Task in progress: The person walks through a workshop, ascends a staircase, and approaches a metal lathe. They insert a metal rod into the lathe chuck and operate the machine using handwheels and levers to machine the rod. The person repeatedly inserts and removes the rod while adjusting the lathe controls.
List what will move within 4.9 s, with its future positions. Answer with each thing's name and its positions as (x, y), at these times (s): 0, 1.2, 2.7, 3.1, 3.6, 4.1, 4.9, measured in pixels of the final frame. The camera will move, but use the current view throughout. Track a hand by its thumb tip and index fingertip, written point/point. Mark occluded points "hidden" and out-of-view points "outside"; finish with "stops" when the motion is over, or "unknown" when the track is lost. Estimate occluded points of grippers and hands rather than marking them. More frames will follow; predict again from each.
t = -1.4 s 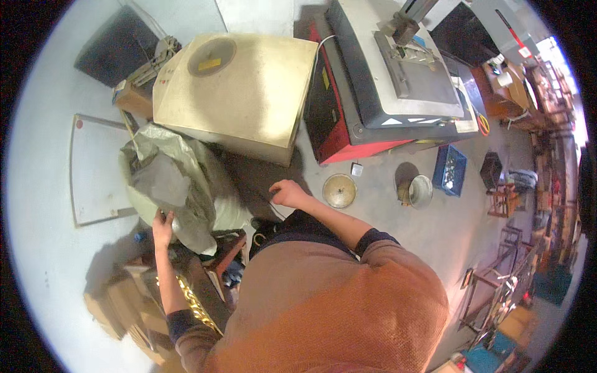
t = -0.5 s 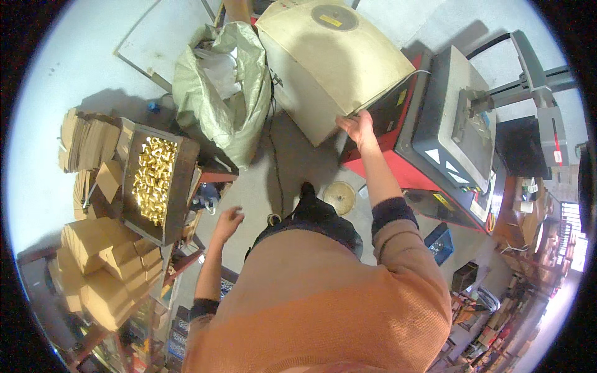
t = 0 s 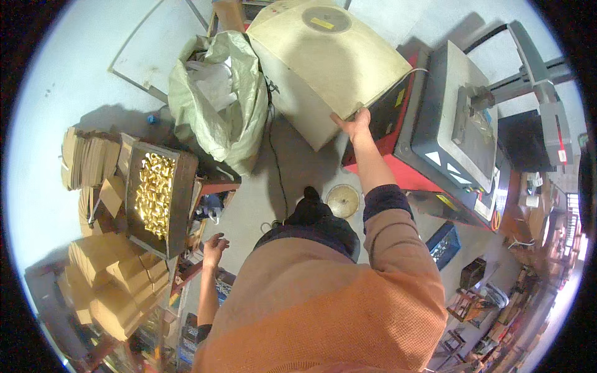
left hand: (224, 240)/(223, 234) (282, 304)/(281, 301) (361, 324)/(360, 321) (376, 322)/(373, 319) (387, 319)/(386, 318) (390, 321)/(390, 319) (364, 372)/(364, 370)
right hand: (359, 106)/(350, 98) (326, 172)/(327, 173) (289, 282)/(290, 283) (287, 302)/(288, 300) (301, 327)/(302, 326) (320, 355)/(319, 353) outside/(303, 372)

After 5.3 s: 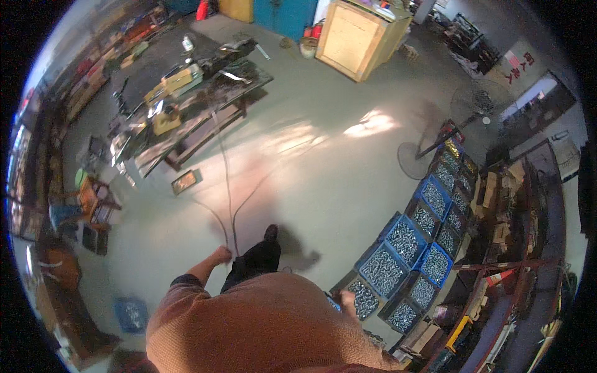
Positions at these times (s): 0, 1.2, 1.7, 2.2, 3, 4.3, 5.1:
left hand: (233, 256)/(231, 257) (304, 128)/(303, 130) (374, 86)/(375, 88) (370, 81)/(370, 83) (413, 73)/(414, 74) (464, 95)/(462, 95) (485, 116)/(483, 115)
right hand: (338, 292)/(336, 296) (408, 144)/(406, 144) (390, 175)/(388, 174) (412, 123)/(410, 125) (430, 115)/(430, 115) (474, 125)/(473, 127) (508, 135)/(509, 137)

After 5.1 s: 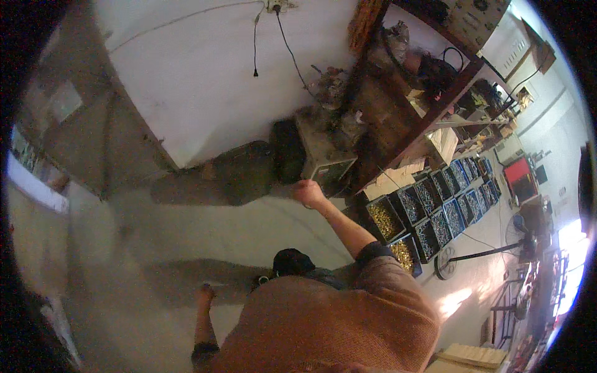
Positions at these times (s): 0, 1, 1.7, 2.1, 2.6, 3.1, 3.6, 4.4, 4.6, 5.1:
left hand: (212, 285)/(213, 287) (216, 255)/(214, 257) (213, 275)/(215, 275) (199, 281)/(202, 282) (157, 290)/(160, 290) (156, 313)/(157, 315) (92, 283)/(95, 283) (62, 239)/(63, 240) (55, 218)/(57, 218) (53, 200)/(55, 200)
right hand: (298, 194)/(295, 186) (275, 17)/(279, 5) (207, 185)/(204, 183) (161, 172)/(162, 170) (138, 200)/(140, 199) (118, 220)/(122, 222) (112, 213)/(116, 214) (88, 202)/(88, 203) (84, 195)/(82, 197) (76, 166)/(77, 168)

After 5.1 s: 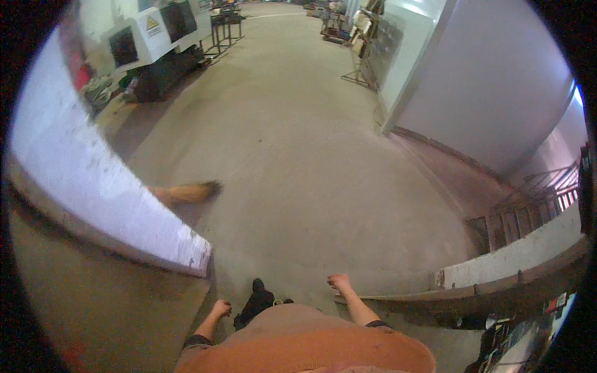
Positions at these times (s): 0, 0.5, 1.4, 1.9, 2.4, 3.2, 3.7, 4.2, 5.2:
left hand: (232, 307)/(232, 305) (236, 226)/(239, 225) (266, 162)/(266, 164) (307, 120)/(308, 121) (308, 112)/(307, 115) (322, 106)/(323, 109) (356, 110)/(356, 112) (391, 120)/(391, 122) (439, 135)/(438, 136)
right hand: (329, 280)/(329, 282) (328, 285)/(328, 288) (341, 183)/(342, 185) (348, 176)/(346, 178) (372, 133)/(372, 136) (359, 158)/(357, 158) (384, 163)/(383, 163) (414, 162)/(412, 163) (477, 173)/(475, 174)

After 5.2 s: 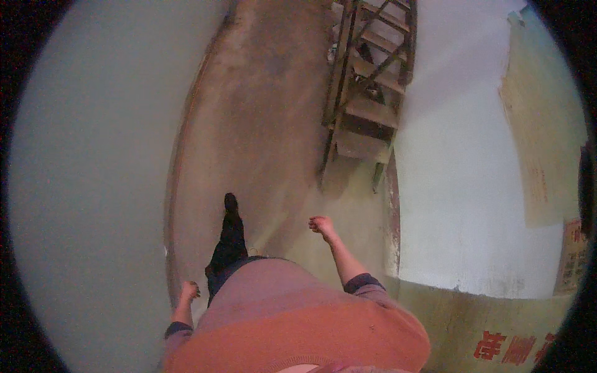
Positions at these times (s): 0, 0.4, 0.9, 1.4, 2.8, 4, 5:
left hand: (197, 285)/(197, 285) (201, 149)/(202, 150) (197, 106)/(198, 108) (208, 48)/(209, 50) outside outside outside
right hand: (312, 219)/(310, 222) (305, 186)/(303, 190) (295, 88)/(293, 92) (288, 54)/(286, 57) (286, 4)/(283, 5) (277, 2)/(275, 4) (235, 7)/(234, 8)

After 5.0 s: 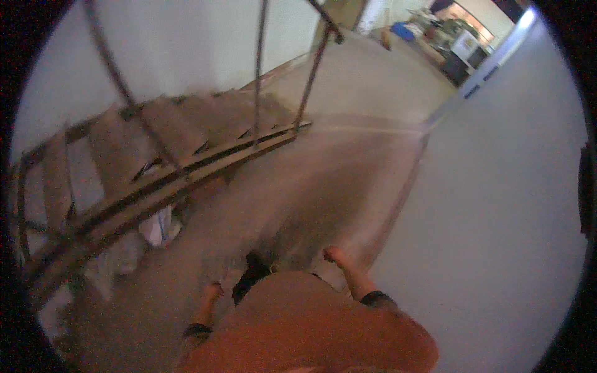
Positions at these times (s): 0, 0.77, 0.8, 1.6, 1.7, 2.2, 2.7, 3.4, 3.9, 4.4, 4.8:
left hand: (222, 288)/(223, 288) (280, 199)/(279, 200) (280, 197)/(279, 198) (322, 137)/(320, 139) (330, 125)/(328, 127) (363, 92)/(362, 93) (353, 89)/(352, 90) (399, 70)/(398, 72) (405, 72)/(404, 72) (443, 84)/(443, 86) (443, 87)/(442, 88)
right hand: (326, 251)/(326, 254) (355, 246)/(352, 249) (356, 241)/(352, 244) (385, 176)/(382, 177) (386, 172)/(384, 174) (402, 146)/(399, 148) (408, 110)/(406, 111) (422, 102)/(421, 102) (433, 101)/(432, 101) (442, 108)/(441, 109) (465, 116)/(465, 116)

